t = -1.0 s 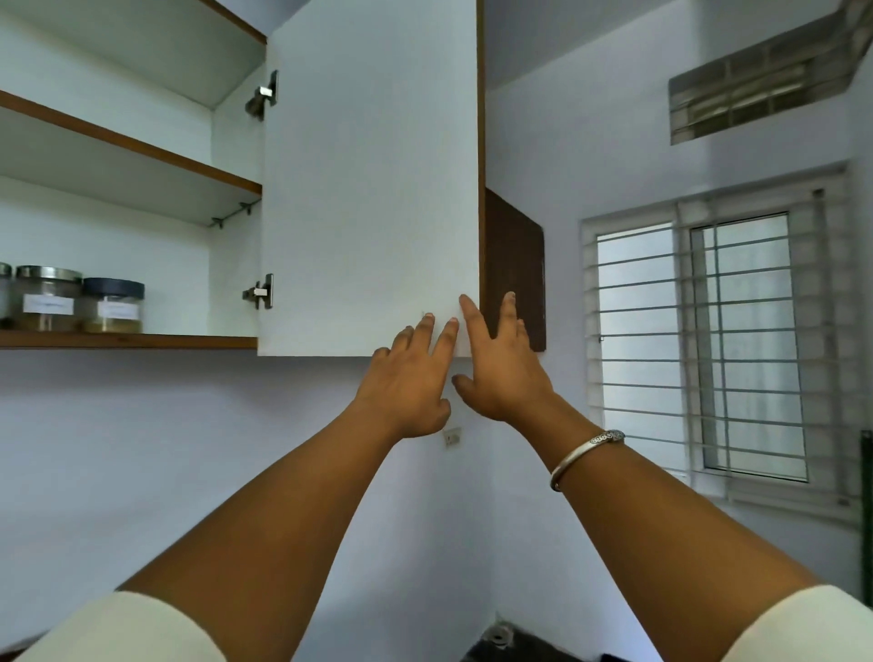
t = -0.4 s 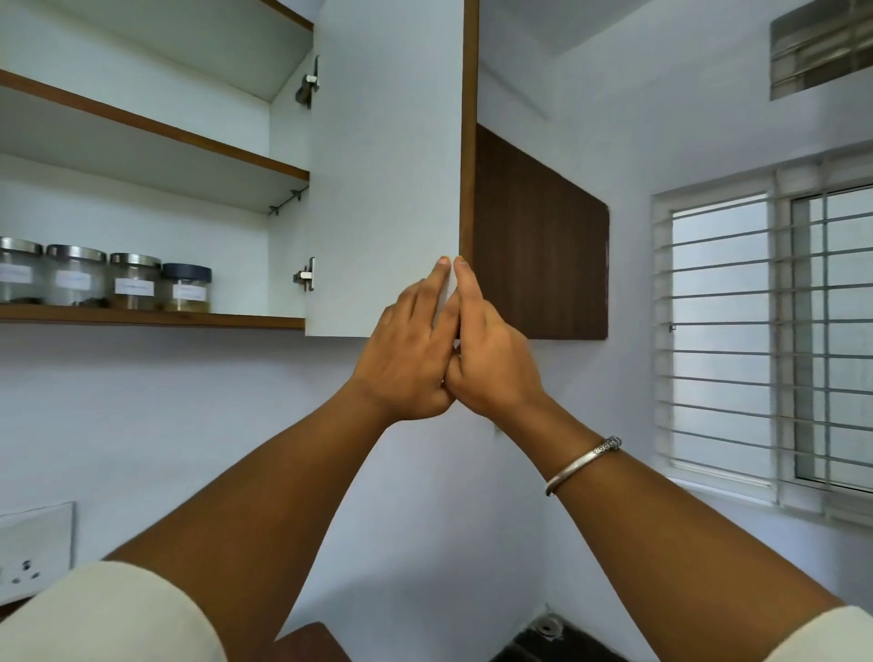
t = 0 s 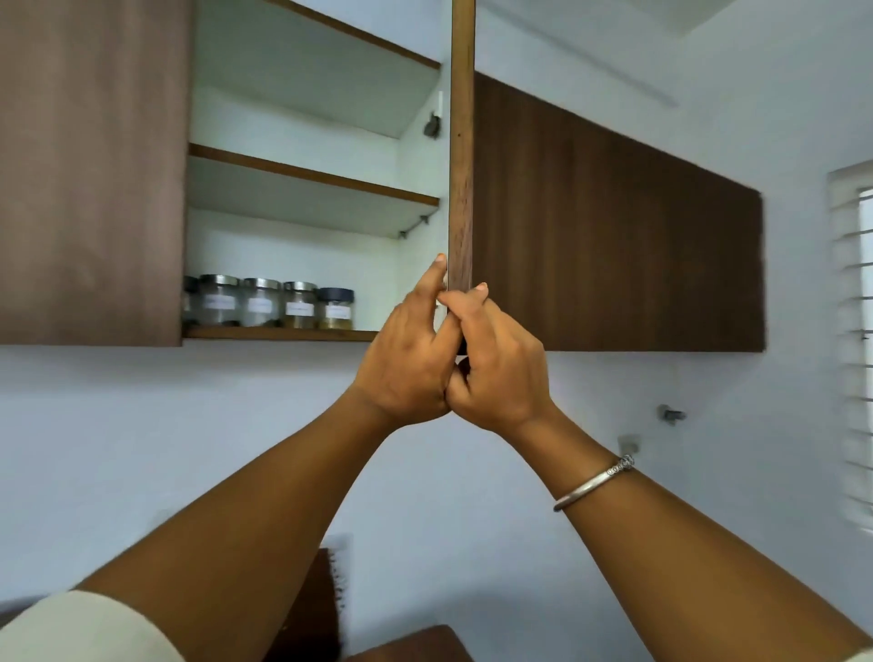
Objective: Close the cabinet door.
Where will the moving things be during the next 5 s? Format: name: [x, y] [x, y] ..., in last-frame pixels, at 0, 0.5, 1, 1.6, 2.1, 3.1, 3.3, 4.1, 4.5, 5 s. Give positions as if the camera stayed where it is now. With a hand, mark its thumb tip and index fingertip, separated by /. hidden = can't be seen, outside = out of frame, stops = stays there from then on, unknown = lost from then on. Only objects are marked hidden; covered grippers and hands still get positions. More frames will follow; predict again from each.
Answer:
wooden cabinet door with white inner face: [461, 157] [310, 175] [265, 189] [265, 205] stops
left hand: [479, 353]/[470, 288] [257, 331]/[257, 297] [193, 375]/[185, 305] [204, 391]/[185, 319] [206, 398]/[185, 337] [130, 344]/[101, 255] [132, 350]/[107, 264] [198, 300]/[190, 233] [219, 274]/[198, 211] [215, 289]/[190, 233]
right hand: [442, 338]/[440, 290] [230, 338]/[223, 306] [192, 333]/[217, 293] [175, 375]/[197, 304] [185, 372]/[205, 308] [140, 343]/[189, 268] [151, 340]/[199, 275] [172, 362]/[192, 300] [156, 312]/[204, 274] [155, 325]/[209, 286]

